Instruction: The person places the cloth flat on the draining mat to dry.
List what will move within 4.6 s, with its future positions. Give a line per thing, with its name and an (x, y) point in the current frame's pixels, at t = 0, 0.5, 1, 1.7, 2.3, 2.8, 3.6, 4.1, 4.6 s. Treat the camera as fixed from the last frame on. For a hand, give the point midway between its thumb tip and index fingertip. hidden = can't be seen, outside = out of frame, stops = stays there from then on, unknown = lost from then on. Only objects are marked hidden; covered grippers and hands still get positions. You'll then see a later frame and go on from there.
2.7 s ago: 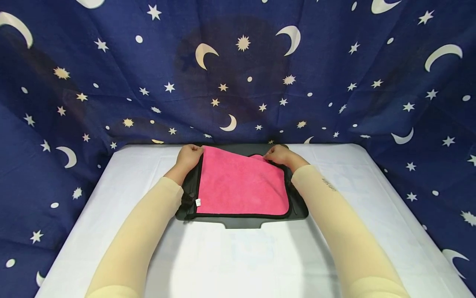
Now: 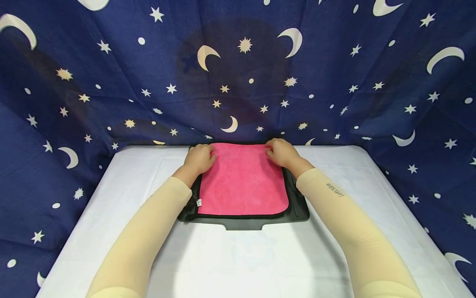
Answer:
left hand: (223, 152) (233, 159) (229, 157) (224, 155) (220, 178) (215, 188) (208, 208) (206, 209) (211, 203)
right hand: (274, 148) (266, 158) (270, 154) (274, 160) (281, 174) (285, 179) (296, 216) (294, 211) (289, 202)

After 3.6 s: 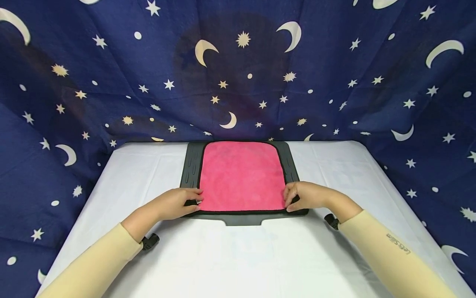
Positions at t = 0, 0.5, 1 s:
right hand: (295, 212) (293, 206) (288, 198)

